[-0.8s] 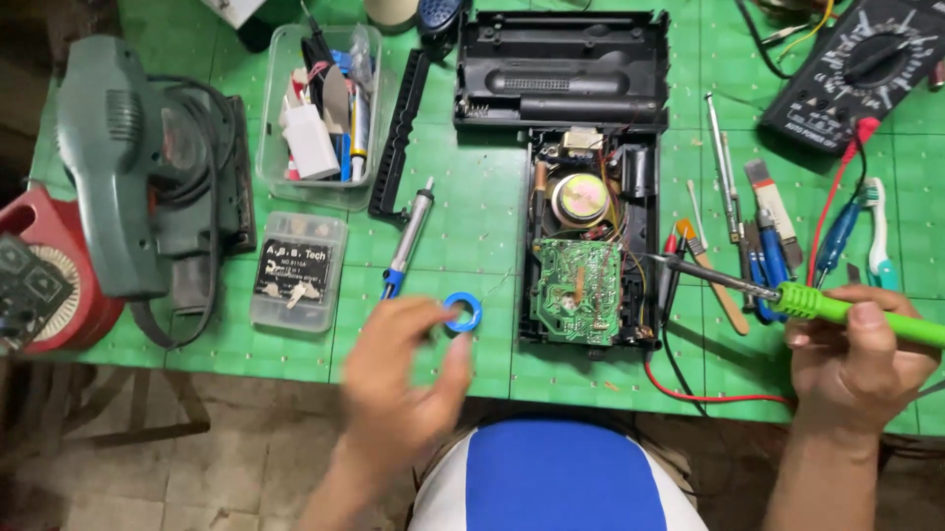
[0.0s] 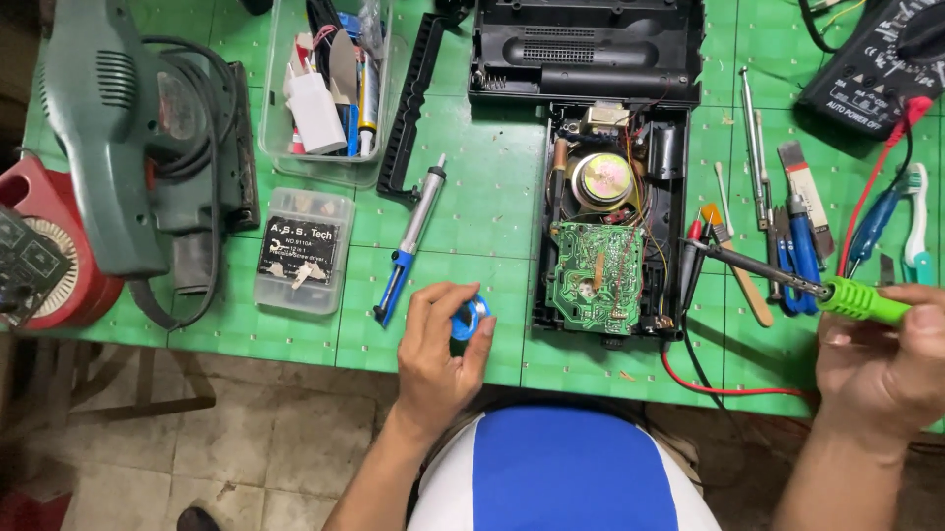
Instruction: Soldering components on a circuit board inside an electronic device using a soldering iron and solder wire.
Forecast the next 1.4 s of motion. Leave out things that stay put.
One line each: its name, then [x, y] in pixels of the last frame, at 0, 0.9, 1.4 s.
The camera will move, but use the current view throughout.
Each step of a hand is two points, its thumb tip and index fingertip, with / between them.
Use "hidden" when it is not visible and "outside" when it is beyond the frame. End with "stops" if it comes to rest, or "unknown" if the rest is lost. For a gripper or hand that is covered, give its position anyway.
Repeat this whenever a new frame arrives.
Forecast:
green-handled soldering iron: [849, 298] [844, 378] [792, 397]
blue spool of solder wire: [470, 317] [484, 339] [526, 328]
left hand: [486, 316]/[473, 288] [516, 320]/[514, 324] [554, 310]/[547, 315]
right hand: [918, 315]/[891, 299] [914, 403]/[890, 390] [847, 422]/[840, 406]

